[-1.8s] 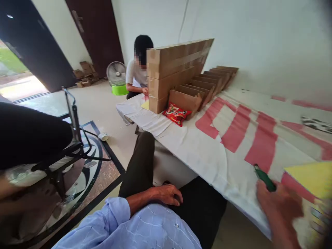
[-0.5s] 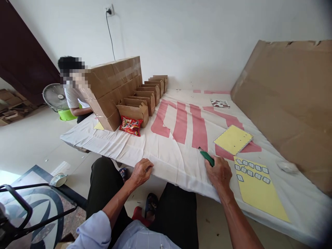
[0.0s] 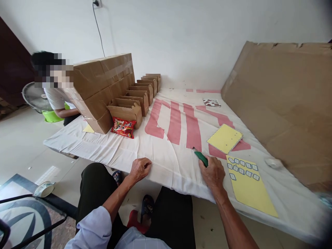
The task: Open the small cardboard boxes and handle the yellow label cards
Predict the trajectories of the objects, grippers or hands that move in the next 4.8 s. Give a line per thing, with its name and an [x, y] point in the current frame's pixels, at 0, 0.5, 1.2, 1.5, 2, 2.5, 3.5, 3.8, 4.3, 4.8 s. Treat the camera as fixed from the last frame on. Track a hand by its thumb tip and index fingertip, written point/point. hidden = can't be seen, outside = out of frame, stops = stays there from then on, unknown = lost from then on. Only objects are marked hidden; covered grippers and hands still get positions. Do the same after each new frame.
green utility knife: [201, 157] [202, 158] [203, 160] [202, 159] [206, 165] stops
yellow card with blue wavy border: [225, 138] [225, 138] [225, 138] [225, 138] [225, 138] [220, 139] [186, 164] [178, 172] [168, 182] [162, 186]
left hand: [148, 165]/[152, 166] [149, 164]/[152, 167] [150, 164]/[153, 167] [150, 164]/[152, 167] [149, 165]/[150, 165] [148, 166]/[147, 165] [164, 174]/[167, 170] [166, 176]/[162, 163] [161, 181]/[156, 183] [159, 184]/[161, 180]
right hand: [201, 160]/[203, 157] [202, 161]/[203, 158] [205, 162]/[204, 160] [203, 162]/[204, 160] [226, 149]/[230, 149] [225, 143]/[233, 138] [196, 167]/[196, 169] [186, 175]/[186, 175] [181, 182]/[181, 181] [175, 185]/[175, 185]

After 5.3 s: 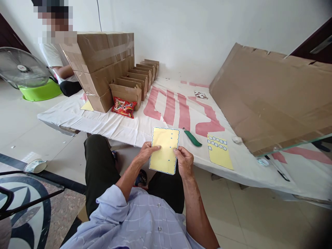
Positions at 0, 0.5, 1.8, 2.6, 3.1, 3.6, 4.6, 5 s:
yellow card with blue wavy border: [164, 150] [166, 150] [175, 141] [172, 154] [172, 155] [168, 154] stops
left hand: [162, 147]/[162, 148] [161, 146]/[161, 148] [176, 158]/[174, 139] [165, 149]/[167, 150] [167, 152]/[166, 151] [169, 153]/[168, 153] [167, 151]/[166, 151] [165, 150]/[164, 149]
right hand: [174, 148]/[173, 152] [176, 148]/[175, 152] [174, 146]/[167, 141] [181, 150]/[182, 153] [180, 150]/[181, 155] [167, 155]/[168, 153] [180, 151]/[177, 154] [189, 152]/[186, 155]

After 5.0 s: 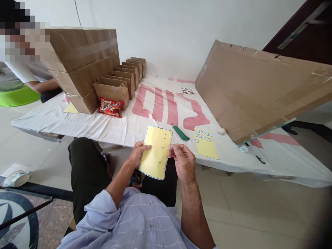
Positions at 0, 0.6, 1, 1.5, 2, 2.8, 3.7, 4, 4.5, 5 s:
right hand: [174, 146]/[172, 149] [220, 140]/[216, 141] [226, 132]/[223, 133] [224, 132]/[222, 133] [225, 132]/[223, 132] [221, 132]/[220, 130] [209, 129]/[209, 125] [193, 130]/[189, 132] [188, 132]/[185, 133] [208, 130]/[207, 131]

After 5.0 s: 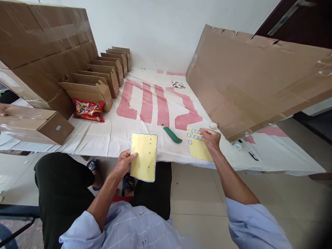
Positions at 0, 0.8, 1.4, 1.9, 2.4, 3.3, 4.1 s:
right hand: [201, 129]/[200, 130] [215, 125]/[212, 127] [215, 125]/[212, 125] [212, 125]/[211, 124] [216, 127]/[215, 122] unknown

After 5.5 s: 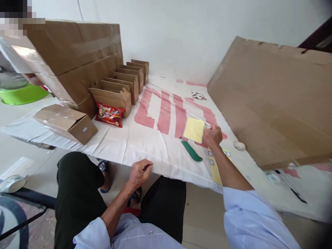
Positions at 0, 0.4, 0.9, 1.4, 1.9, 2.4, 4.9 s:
green utility knife: [191, 151] [185, 145] [171, 148] [172, 146] [172, 147] [174, 143] hidden
small taped cardboard box with label: [66, 124] [66, 124] [66, 124] [72, 122] [119, 137] [134, 142] [143, 143]
left hand: [150, 166]/[153, 168] [149, 165]/[153, 165] [143, 166]/[149, 167] [49, 108]/[47, 103] [97, 134]/[96, 124] [108, 140]/[107, 135] [117, 146]/[114, 144]
right hand: [202, 125]/[200, 126] [186, 147]/[189, 144] [173, 149]/[176, 144] [174, 148]/[178, 144] [175, 149]/[177, 144] [175, 146]/[174, 145] unknown

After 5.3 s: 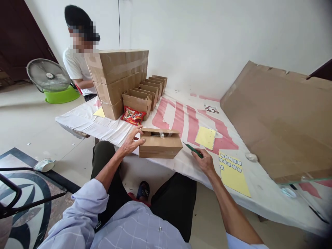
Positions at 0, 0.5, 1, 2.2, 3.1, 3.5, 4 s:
green utility knife: [194, 150] hidden hidden hidden [220, 164] stops
small taped cardboard box with label: [160, 143] [158, 143] [158, 144] [149, 144] [131, 138] stops
crumpled white ball of tape: [252, 157] [252, 157] [252, 157] [252, 157] [252, 157] [254, 160] [268, 167]
left hand: [144, 140]/[143, 136] [144, 140]/[144, 136] [145, 140]/[145, 136] [144, 145]/[147, 131] [235, 153]/[236, 153] [255, 162]/[254, 160] [266, 173]/[271, 167]
right hand: [191, 151]/[192, 150] [170, 137]/[169, 130] [162, 133]/[160, 134] [169, 121]/[172, 125] [269, 188]/[263, 190] [270, 193]/[265, 194] [275, 194]/[271, 194]

